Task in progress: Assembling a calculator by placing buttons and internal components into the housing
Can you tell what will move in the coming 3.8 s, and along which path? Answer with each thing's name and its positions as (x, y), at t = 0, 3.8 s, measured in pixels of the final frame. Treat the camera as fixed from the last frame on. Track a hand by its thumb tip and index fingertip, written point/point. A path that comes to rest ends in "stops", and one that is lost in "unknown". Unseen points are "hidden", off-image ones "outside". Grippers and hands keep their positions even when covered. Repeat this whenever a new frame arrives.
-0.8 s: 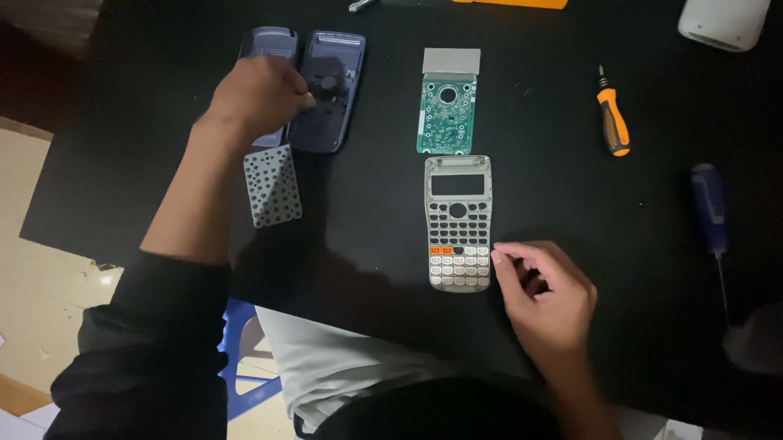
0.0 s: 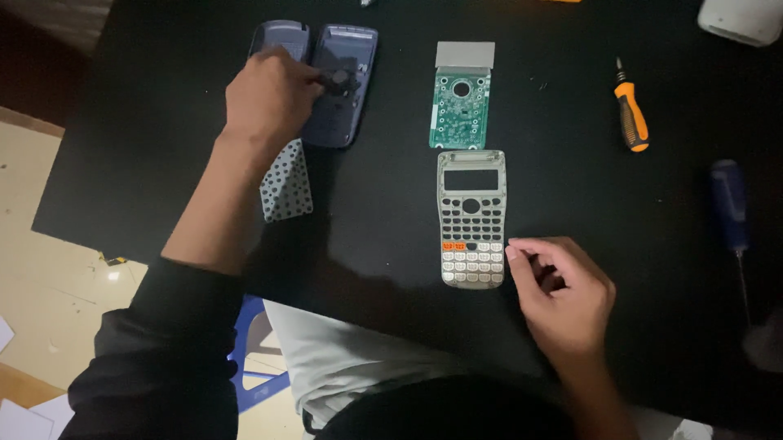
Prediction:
right hand: (514, 248)/(511, 243) (630, 346)/(632, 291)

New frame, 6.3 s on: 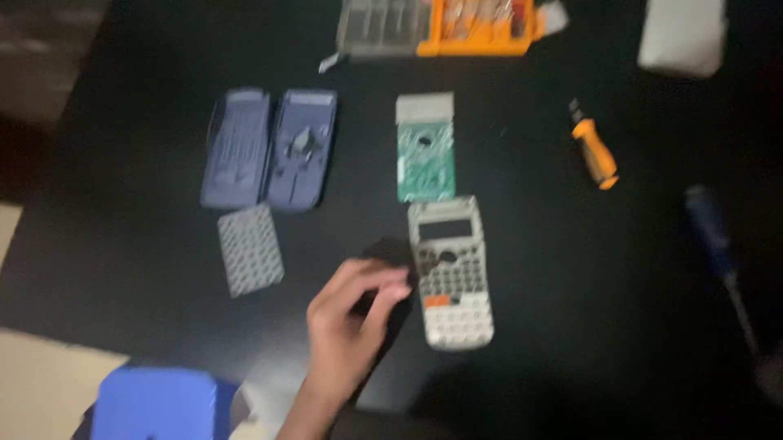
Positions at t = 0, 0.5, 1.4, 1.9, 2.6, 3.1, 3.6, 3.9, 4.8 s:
white calculator key: hidden hidden (528, 361) (457, 305) (453, 302) stops
left hand: (404, 286)/(404, 278) (416, 298)/(408, 298) (501, 325)/(500, 323) (462, 191)/(459, 206) (460, 186)/(463, 204) (455, 184)/(461, 203) (454, 184)/(461, 201) (453, 183)/(459, 201) (301, 151)/(308, 121)

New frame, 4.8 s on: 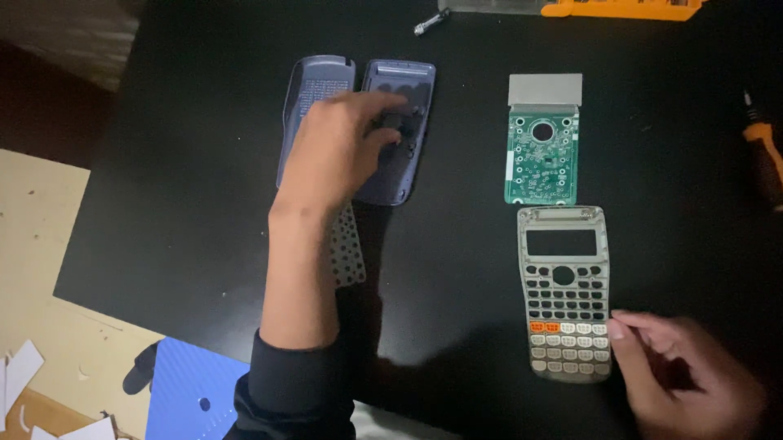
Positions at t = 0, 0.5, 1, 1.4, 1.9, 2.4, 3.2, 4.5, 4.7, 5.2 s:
small silver-blue key: hidden hidden hidden hidden hidden hidden hidden outside outside (651, 268)
left hand: (391, 135)/(402, 100) (487, 145)/(522, 142) (574, 273)/(590, 268) (568, 268)/(584, 266) (574, 272)/(590, 264) (482, 162)/(496, 153) (399, 115)/(414, 97) (425, 95)/(433, 89) (420, 87)/(427, 84) (410, 72)/(417, 78)
right hand: (608, 321)/(610, 314) (608, 325)/(607, 318) (610, 327)/(605, 320) (610, 325)/(604, 319) (606, 325)/(604, 320) (607, 322)/(604, 315) (606, 319)/(603, 312) outside outside (656, 275)/(665, 254)

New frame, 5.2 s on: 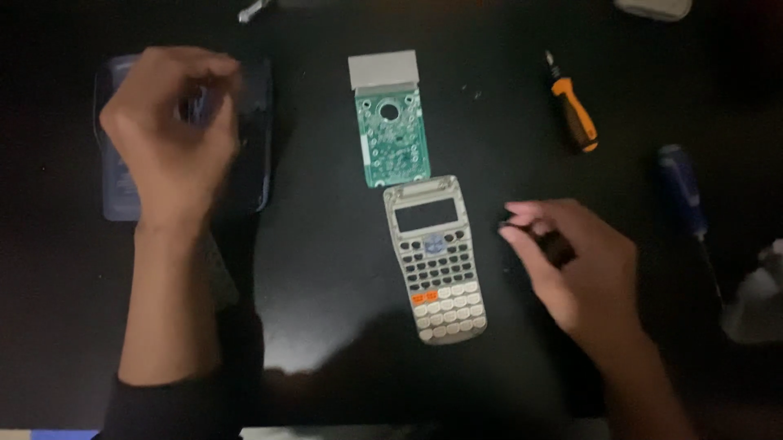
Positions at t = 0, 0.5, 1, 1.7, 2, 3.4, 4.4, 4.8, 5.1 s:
small silver-blue key: (504, 225) (451, 234) stops
left hand: (229, 67)/(236, 72) (221, 75)/(232, 74) (222, 63)/(233, 76) (224, 65)/(221, 93) (216, 61)/(214, 92) (431, 200)/(440, 193) (475, 227)/(495, 226) (435, 179)/(428, 137) (434, 170)/(425, 133)
right hand: (509, 230)/(512, 210) (454, 246)/(451, 212) (461, 239)/(452, 230) (456, 233)/(455, 217) (452, 234)/(456, 218) (493, 235)/(496, 216) (489, 251)/(500, 227) (471, 231)/(465, 224) (469, 232)/(460, 228)

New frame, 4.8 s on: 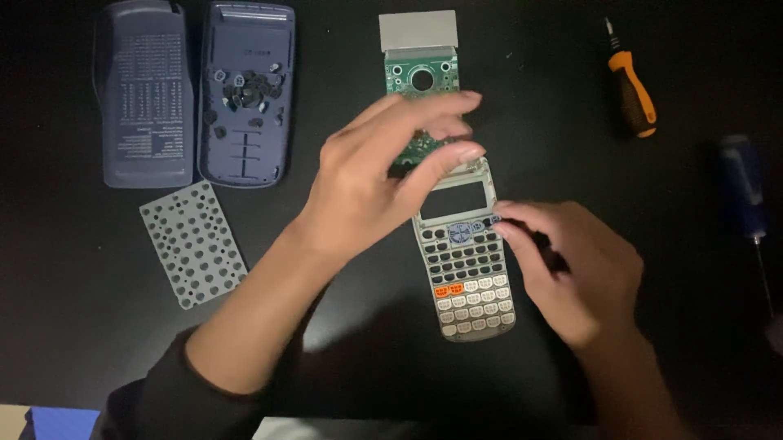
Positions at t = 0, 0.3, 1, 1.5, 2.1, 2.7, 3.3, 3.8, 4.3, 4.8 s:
small silver-blue key: (219, 76) (219, 76) (219, 76) (219, 76) hidden hidden hidden (424, 205) (446, 231) (441, 231)
left hand: (476, 158)/(472, 108) (475, 148)/(469, 103) (461, 127)/(464, 96) (456, 124)/(463, 96) (195, 12)/outside (202, 87)/(217, 48) (215, 74)/(229, 49) (422, 215)/(432, 192) (446, 238)/(466, 215) (443, 234)/(464, 209)
right hand: (503, 219)/(498, 211) (504, 220)/(496, 216) (494, 214)/(505, 197) (503, 216)/(506, 205) (503, 219)/(512, 204) (517, 211)/(517, 202) (515, 210)/(516, 203) stops

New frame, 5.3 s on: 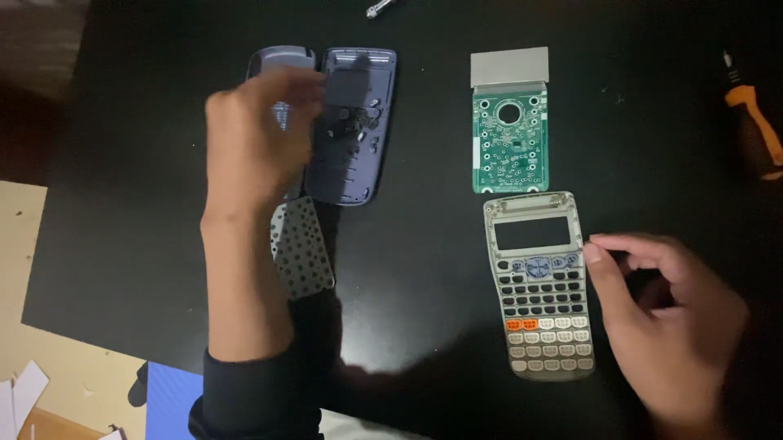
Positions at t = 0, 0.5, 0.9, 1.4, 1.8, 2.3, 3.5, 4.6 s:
left hand: (306, 108)/(324, 82) (336, 117)/(350, 92) (398, 133)/(401, 133) (520, 284)/(531, 282) (512, 274)/(522, 269) (498, 278)/(532, 269) (507, 262)/(547, 254) (508, 263)/(548, 253)

